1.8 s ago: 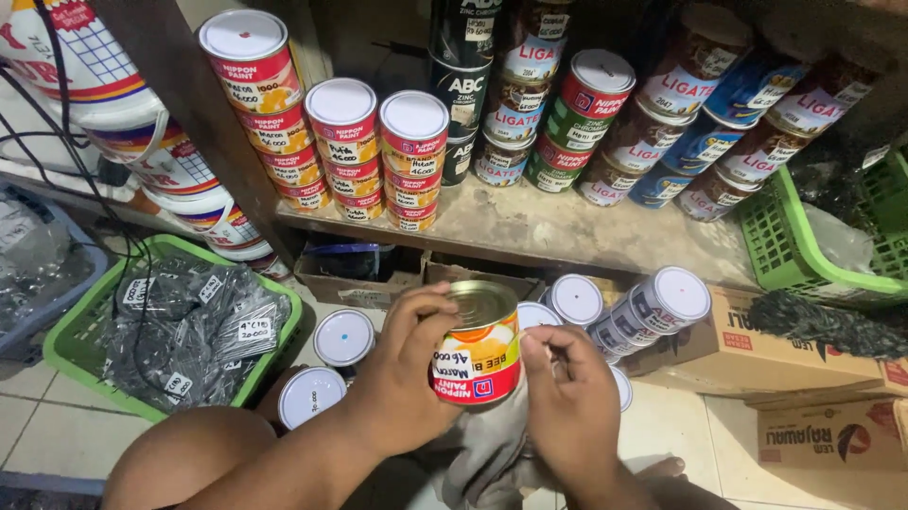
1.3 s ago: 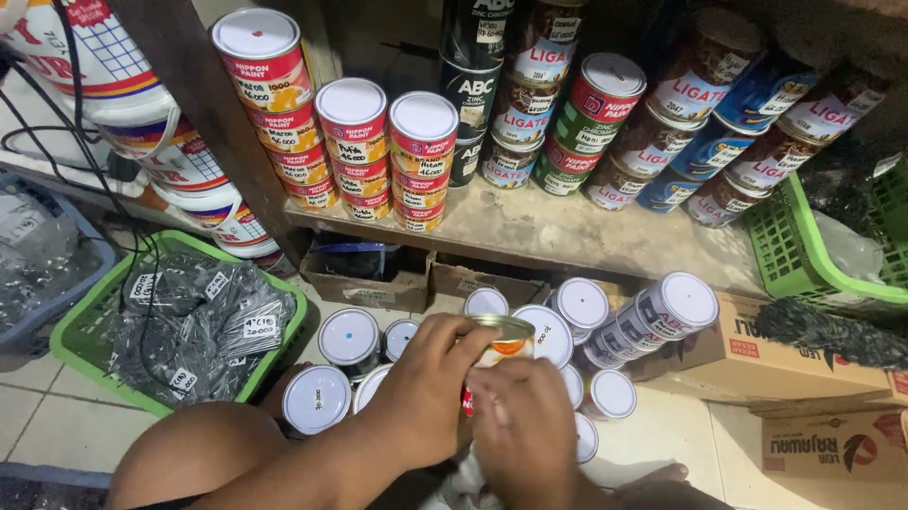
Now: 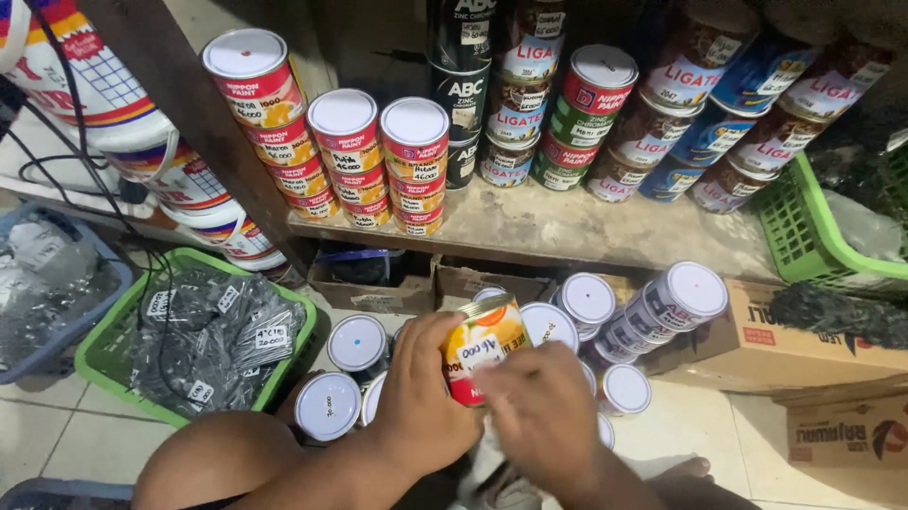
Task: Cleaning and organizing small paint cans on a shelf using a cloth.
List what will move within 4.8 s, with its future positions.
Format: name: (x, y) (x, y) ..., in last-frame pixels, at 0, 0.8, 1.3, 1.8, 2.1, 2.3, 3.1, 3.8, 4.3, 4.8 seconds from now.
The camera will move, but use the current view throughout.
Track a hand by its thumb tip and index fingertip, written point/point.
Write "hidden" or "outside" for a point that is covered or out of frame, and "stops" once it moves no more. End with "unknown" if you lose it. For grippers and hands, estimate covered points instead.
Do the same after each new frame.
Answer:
red and yellow Nippon Paint can: (485, 347) (503, 376) (505, 422) (490, 344) (485, 352) (483, 354) (474, 357) (489, 340) (461, 318) (488, 348)
pale pinkish-grey cloth: (492, 470) (513, 456) (542, 430) (503, 437) (492, 451) (483, 451) (491, 478) (476, 472) (489, 434) (497, 447)
left hand: (474, 378)/(451, 320) (480, 342)/(471, 352) (497, 466)/(524, 370) (483, 350)/(482, 316) (489, 378)/(479, 318) (476, 363)/(488, 327) (438, 323)/(489, 338) (447, 314)/(498, 342) (438, 319)/(440, 304) (480, 380)/(469, 309)
right hand: (489, 375)/(488, 377) (508, 423)/(520, 315) (526, 458)/(494, 345) (583, 364)/(590, 342) (535, 344)/(530, 318) (534, 359)/(530, 334) (467, 395)/(482, 402) (461, 388)/(451, 373) (511, 337)/(509, 330) (558, 339)/(545, 320)

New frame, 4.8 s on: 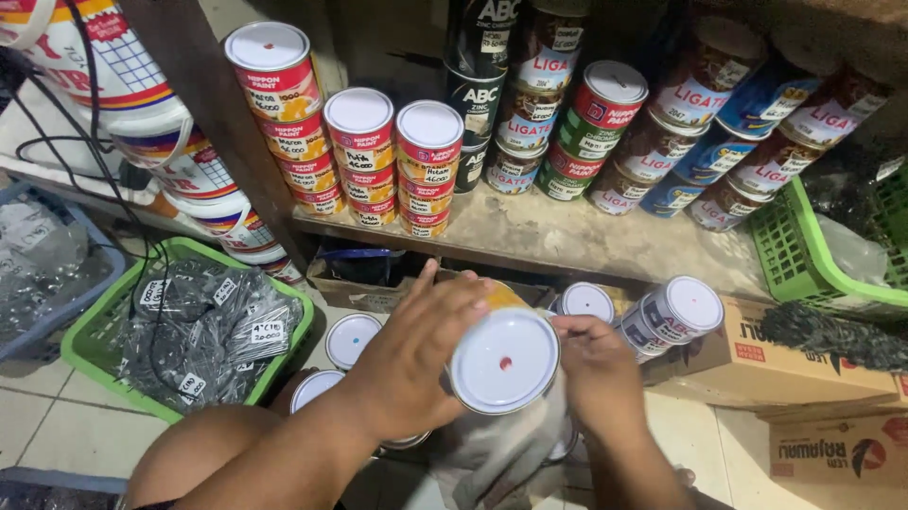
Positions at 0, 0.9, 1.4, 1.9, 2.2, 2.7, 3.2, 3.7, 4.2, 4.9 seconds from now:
pale pinkish-grey cloth: (499, 450) (505, 440) (505, 444) (504, 452) (497, 452) (501, 443) (488, 458) (471, 459) (484, 460) (500, 469)
left hand: (491, 383)/(488, 312) (484, 367)/(525, 375) (488, 372)/(531, 378) (499, 388)/(499, 326) (487, 388)/(501, 330) (484, 374)/(495, 333) (488, 393)/(505, 338) (481, 372)/(484, 315) (480, 381)/(482, 328) (485, 386)/(479, 328)
right hand: (563, 345)/(551, 327) (558, 352)/(549, 337) (551, 361)/(545, 357) (576, 360)/(565, 354) (541, 353)/(552, 336) (547, 349)/(547, 339) (524, 384)/(513, 382) (494, 408)/(478, 416) (518, 393)/(503, 378) (530, 366)/(522, 352)

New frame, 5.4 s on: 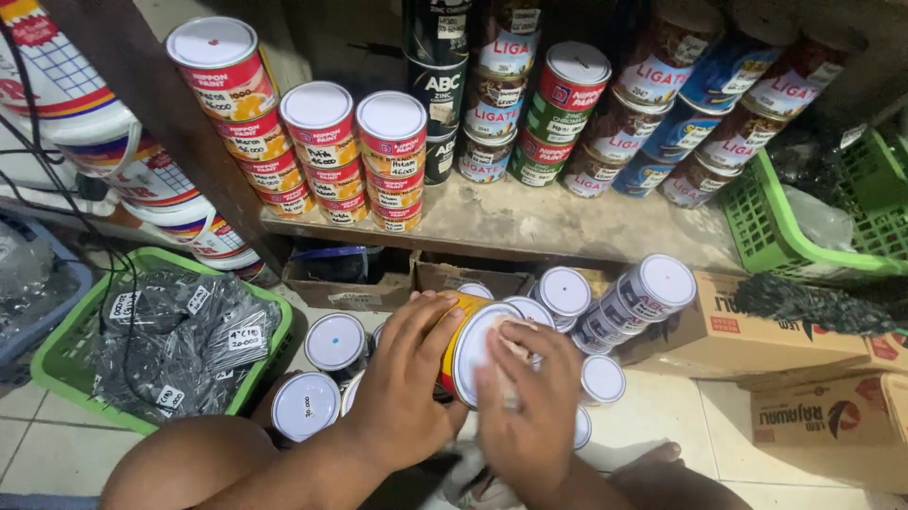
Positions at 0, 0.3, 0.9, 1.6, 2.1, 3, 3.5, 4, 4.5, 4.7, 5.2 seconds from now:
red and yellow Nippon Paint can: (475, 347) (467, 340) (466, 350) (474, 342) (467, 331) (458, 346) (465, 358) (467, 361) (463, 351) (454, 343) (451, 349)
pale pinkish-grey cloth: (475, 468) (467, 459) (464, 475) (467, 449) (450, 454) (458, 429) (466, 447) (465, 450) (468, 451) (477, 434) (457, 442)
left hand: (457, 383)/(458, 315) (451, 408)/(444, 307) (462, 399)/(460, 319) (457, 386)/(461, 317) (452, 362)/(437, 302) (473, 379)/(463, 316) (471, 389)/(448, 303) (448, 382)/(453, 307) (452, 353)/(444, 302) (449, 347)/(431, 301) (442, 349)/(428, 301)
right hand: (484, 364)/(489, 339) (439, 421)/(490, 314) (448, 427)/(498, 315) (441, 431)/(481, 326) (413, 476)/(450, 358) (459, 449)/(511, 325) (483, 393)/(525, 300) (504, 383)/(518, 309) (538, 362)/(534, 295) (530, 367)/(542, 331) (475, 388)/(479, 371)

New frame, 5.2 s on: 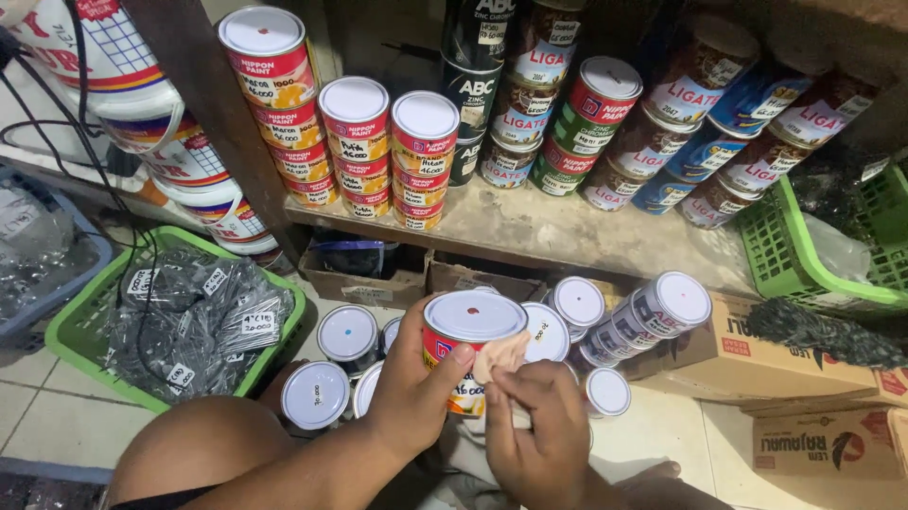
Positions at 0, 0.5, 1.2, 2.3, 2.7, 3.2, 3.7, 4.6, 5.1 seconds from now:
red and yellow Nippon Paint can: (472, 347) (476, 351) (476, 356) (475, 359) (476, 360) (472, 354) (471, 348) (467, 338) (439, 317)
pale pinkish-grey cloth: (475, 439) (476, 444) (484, 458) (485, 456) (486, 456) (477, 454) (478, 458) (505, 441) (511, 460)
left hand: (466, 346)/(452, 299) (481, 353)/(464, 309) (468, 339)/(460, 313) (486, 354)/(465, 316) (488, 355)/(469, 315) (477, 340)/(450, 313) (475, 342)/(447, 308) (475, 336)/(450, 294) (455, 290)/(426, 279)
right hand: (495, 387)/(500, 371) (492, 394)/(503, 390) (537, 350)/(537, 342) (507, 369)/(509, 327) (512, 372)/(512, 328) (512, 362)/(525, 356) (489, 376)/(499, 371) (587, 341)/(577, 344) (539, 381)/(547, 392)

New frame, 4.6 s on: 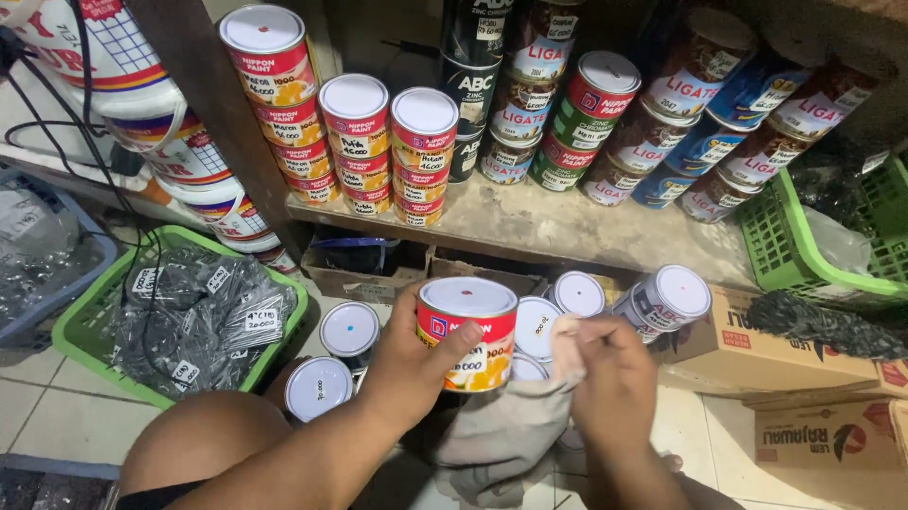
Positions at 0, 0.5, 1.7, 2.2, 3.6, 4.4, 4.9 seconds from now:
red and yellow Nippon Paint can: (467, 333) (439, 312) (491, 323) (468, 220) (435, 89) (434, 85) (431, 94)
pale pinkish-grey cloth: (504, 432) (513, 455) (498, 350) stops
left hand: (474, 330)/(450, 289) (454, 285)/(426, 276) (500, 339)/(469, 276) (482, 253)/(434, 167) (397, 104)/(393, 61) (395, 108)/(390, 57) (401, 106)/(377, 62)
right hand: (586, 335)/(576, 338) (539, 375)/(547, 386) (499, 354)/(515, 294) (477, 266)/(513, 214) (433, 117)/(466, 82) (425, 120)/(485, 63) (439, 155)/(495, 83)

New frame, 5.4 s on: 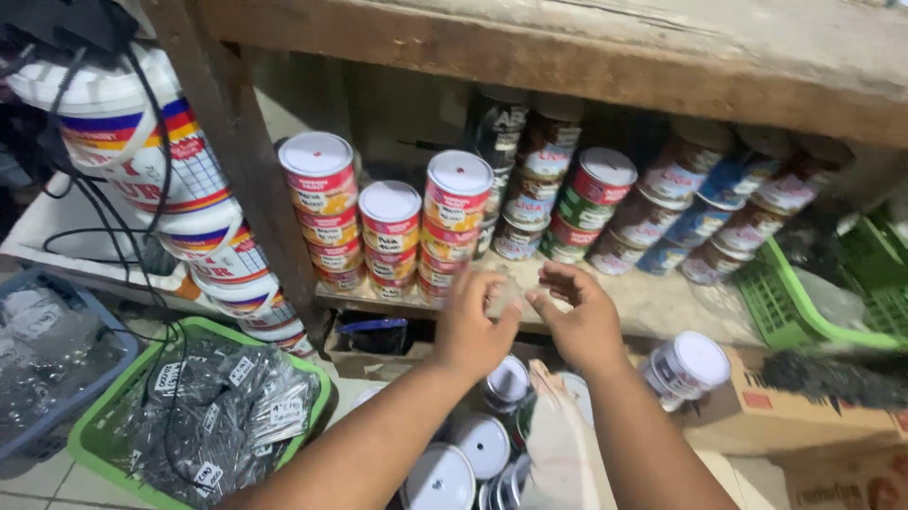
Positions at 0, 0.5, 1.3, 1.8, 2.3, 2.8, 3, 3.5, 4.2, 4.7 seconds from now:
small paint can with white lid: (645, 456) (645, 456) (645, 456) (645, 456) (645, 456) (643, 456) (639, 458) (644, 464) (681, 470) (654, 458)
left hand: (514, 302)/(502, 280) (652, 456)/(647, 409) (673, 470)/(660, 444) (630, 457)/(615, 435) (653, 477)/(628, 426) (659, 471)/(625, 431) (656, 467)/(618, 432) (658, 463)/(617, 436) (683, 453)/(654, 448) (654, 437)/(610, 398)
right hand: (531, 296)/(546, 268) (661, 415)/(658, 389) (709, 457)/(712, 447) (687, 453)/(679, 469) (679, 430)/(653, 450) (660, 430)/(630, 437) (658, 429)/(629, 435) (663, 439)/(635, 440) (694, 449)/(668, 445) (664, 438)/(642, 434)

